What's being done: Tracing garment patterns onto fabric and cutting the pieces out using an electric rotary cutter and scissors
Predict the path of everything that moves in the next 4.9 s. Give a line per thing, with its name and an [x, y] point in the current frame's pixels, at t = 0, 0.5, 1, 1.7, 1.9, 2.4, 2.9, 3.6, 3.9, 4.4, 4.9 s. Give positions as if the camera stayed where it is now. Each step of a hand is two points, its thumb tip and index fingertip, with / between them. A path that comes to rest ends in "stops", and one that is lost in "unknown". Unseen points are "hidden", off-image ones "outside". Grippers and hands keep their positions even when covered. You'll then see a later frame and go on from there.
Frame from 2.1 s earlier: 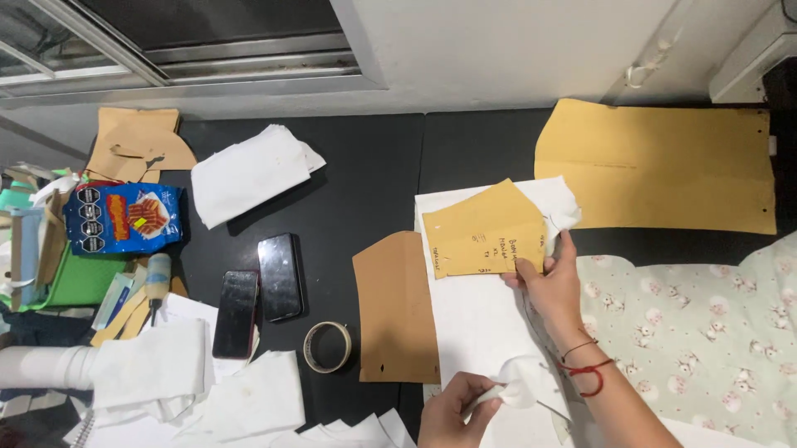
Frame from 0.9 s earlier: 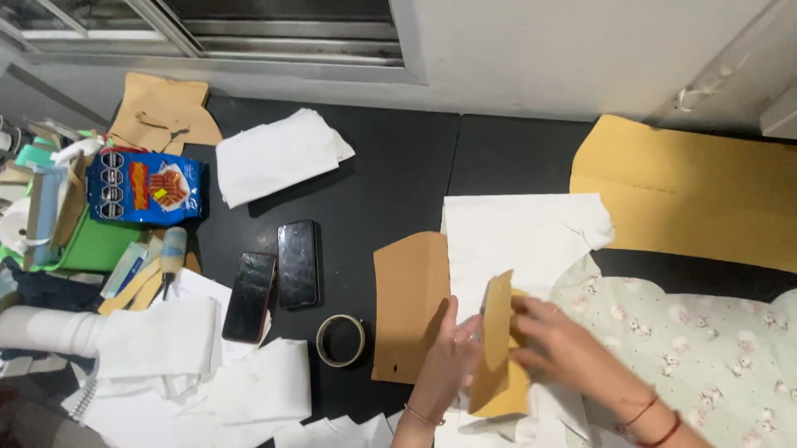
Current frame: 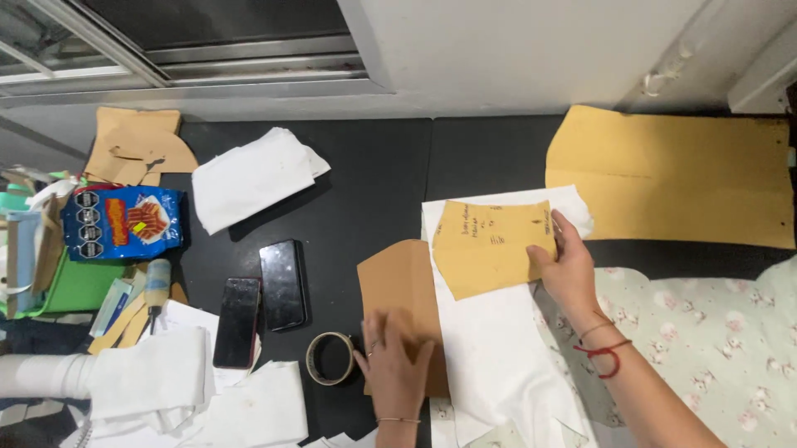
small yellow pattern piece with handwriting: [492, 246] [484, 250] [484, 250] [484, 250] [484, 250] [484, 250] [484, 250] [478, 252] stops
brown sleeve pattern piece: [401, 316] [359, 297] [345, 299] stops
pale green printed fabric with white reverse: [623, 361] [623, 361] [623, 361] [625, 369] [618, 369] [619, 392] [616, 381] [615, 379] [617, 378] [616, 382] [611, 384]
roll of tape: [329, 358] [287, 363] [280, 352] stops
left hand: [425, 346]/[393, 310] [361, 330]/[325, 303] outside/[514, 434] [465, 401]/[450, 380] [479, 394]/[461, 391] [434, 386]/[417, 408] [453, 401]/[430, 417] [471, 423]/[445, 426] [468, 418]/[437, 429] [467, 418]/[434, 429] [444, 401]/[420, 354]
right hand: [532, 249]/[556, 213] [658, 316]/[659, 292] outside outside [576, 436]/[591, 409] [538, 433]/outside [546, 399]/[550, 392] [532, 256]/[537, 251] [527, 252]/[544, 246] [525, 255]/[542, 255] [528, 257]/[542, 255]

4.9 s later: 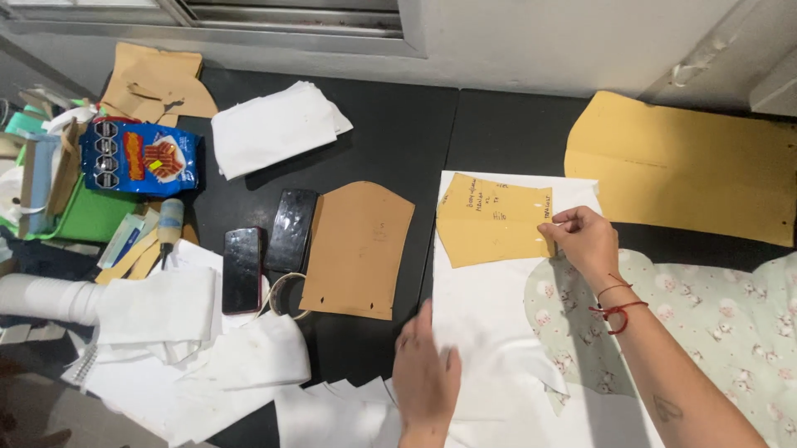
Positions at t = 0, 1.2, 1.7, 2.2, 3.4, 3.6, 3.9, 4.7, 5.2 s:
pale green printed fabric with white reverse: [601, 361] [606, 360] [604, 361] [615, 356] [609, 356] [611, 358] [613, 358] [613, 348] [603, 332]
left hand: [452, 351]/[433, 306] [520, 255]/[512, 234] [505, 398]/[489, 392] [431, 349]/[444, 336] [476, 407]/[500, 390] [462, 420]/[497, 399] [484, 415]/[497, 401] [450, 189]/[437, 182] [451, 179]/[441, 171]
right hand: [543, 229]/[557, 228] [593, 233]/[614, 229] [591, 220]/[604, 221] [597, 208]/[610, 212] [594, 221]/[584, 202] [600, 214]/[585, 189] [597, 220]/[586, 193] [587, 198]/[596, 184] [585, 185]/[586, 177]

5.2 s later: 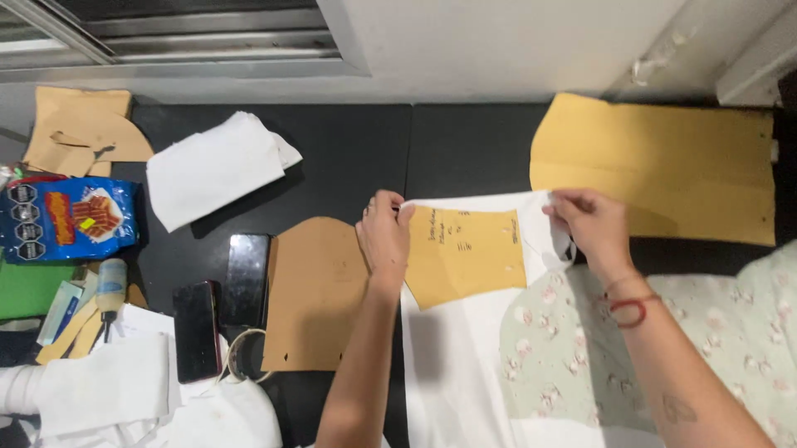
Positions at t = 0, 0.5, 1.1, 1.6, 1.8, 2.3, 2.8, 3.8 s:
small yellow pattern piece with handwriting: [463, 254] [463, 257] [463, 256] [464, 259] [472, 271] [498, 316] stops
pale green printed fabric with white reverse: [592, 367] [587, 381] [587, 381] [587, 381] [608, 401] [651, 434] outside [650, 424]
left hand: [412, 211]/[400, 203] [500, 294]/[464, 252] [505, 288]/[473, 248] [505, 287]/[477, 248] [506, 301]/[481, 258] outside [381, 358]/[346, 336] outside
right hand: [556, 205]/[557, 195] [517, 255]/[524, 243] [524, 256]/[527, 246] [532, 294]/[540, 287] [548, 304]/[550, 291] outside outside outside

